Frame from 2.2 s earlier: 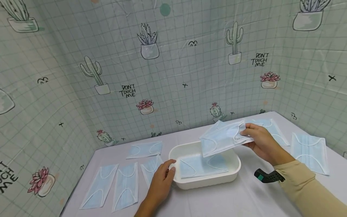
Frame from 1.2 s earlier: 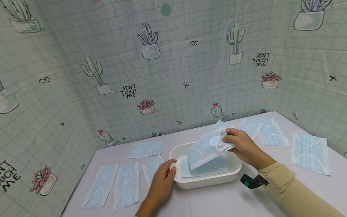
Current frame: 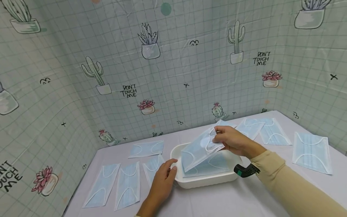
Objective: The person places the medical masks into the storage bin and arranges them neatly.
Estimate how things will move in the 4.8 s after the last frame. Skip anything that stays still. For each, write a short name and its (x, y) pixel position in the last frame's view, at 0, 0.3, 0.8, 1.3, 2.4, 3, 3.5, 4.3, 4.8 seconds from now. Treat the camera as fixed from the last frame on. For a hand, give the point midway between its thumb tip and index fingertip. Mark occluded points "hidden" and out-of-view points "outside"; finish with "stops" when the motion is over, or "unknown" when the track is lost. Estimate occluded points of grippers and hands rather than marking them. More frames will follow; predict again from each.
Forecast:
light blue medical mask: (202, 151) (201, 151) (200, 154) (197, 154) (202, 159) (203, 161) stops
right hand: (211, 137) (210, 139) (209, 141) (205, 140) (211, 141) (215, 145) (217, 146) stops

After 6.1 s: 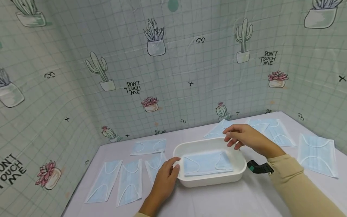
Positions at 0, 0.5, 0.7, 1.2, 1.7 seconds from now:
right hand: (226, 134) (242, 133) (251, 134) (268, 137) (284, 138)

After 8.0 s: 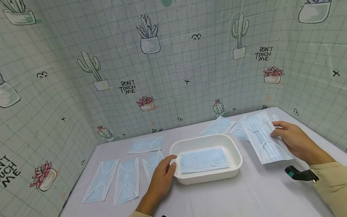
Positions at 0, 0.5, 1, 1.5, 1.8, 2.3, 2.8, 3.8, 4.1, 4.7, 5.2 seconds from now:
light blue medical mask: hidden (260, 138) (248, 136) (234, 128) (231, 130) (227, 128) (226, 127) (212, 143) (212, 149) (211, 156) (208, 150)

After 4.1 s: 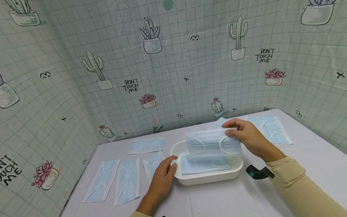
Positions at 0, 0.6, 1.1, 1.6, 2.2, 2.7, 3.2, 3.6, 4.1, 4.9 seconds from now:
light blue medical mask: (214, 143) (212, 150) (210, 145) (206, 143) (203, 149) (201, 155) (202, 156) (203, 156) stops
right hand: (224, 130) (222, 135) (219, 133) (216, 131) (212, 135) (209, 139) (211, 141) stops

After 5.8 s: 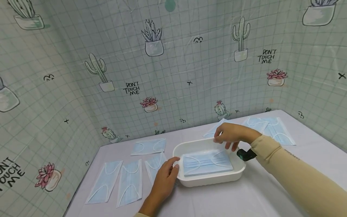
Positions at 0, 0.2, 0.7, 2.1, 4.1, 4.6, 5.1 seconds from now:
right hand: (215, 140) (215, 136) (222, 127) (265, 123) (290, 135) unknown

